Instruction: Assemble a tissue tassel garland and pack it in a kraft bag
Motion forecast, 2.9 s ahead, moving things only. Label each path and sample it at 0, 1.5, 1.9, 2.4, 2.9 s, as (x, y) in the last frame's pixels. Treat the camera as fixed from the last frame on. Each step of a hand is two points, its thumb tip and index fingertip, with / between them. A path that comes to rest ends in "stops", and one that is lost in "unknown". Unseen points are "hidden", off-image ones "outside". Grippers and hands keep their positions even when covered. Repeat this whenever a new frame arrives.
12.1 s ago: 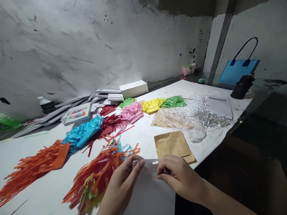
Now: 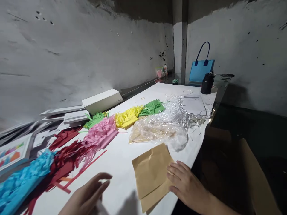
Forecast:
folded kraft-colored paper: (154, 175) (162, 166) (164, 168) (163, 170) (161, 169)
left hand: (116, 174)/(117, 171) (146, 168)/(148, 160) (151, 170)/(157, 175) unknown
right hand: (169, 186)/(165, 178) (168, 159)/(166, 151) (169, 156)/(163, 148) (160, 160)/(158, 163) (166, 161)/(161, 164)

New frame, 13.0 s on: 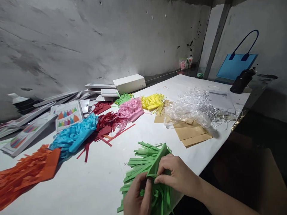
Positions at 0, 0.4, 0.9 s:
right hand: (154, 177)/(160, 180) (160, 183)/(157, 184) (157, 180)/(161, 182)

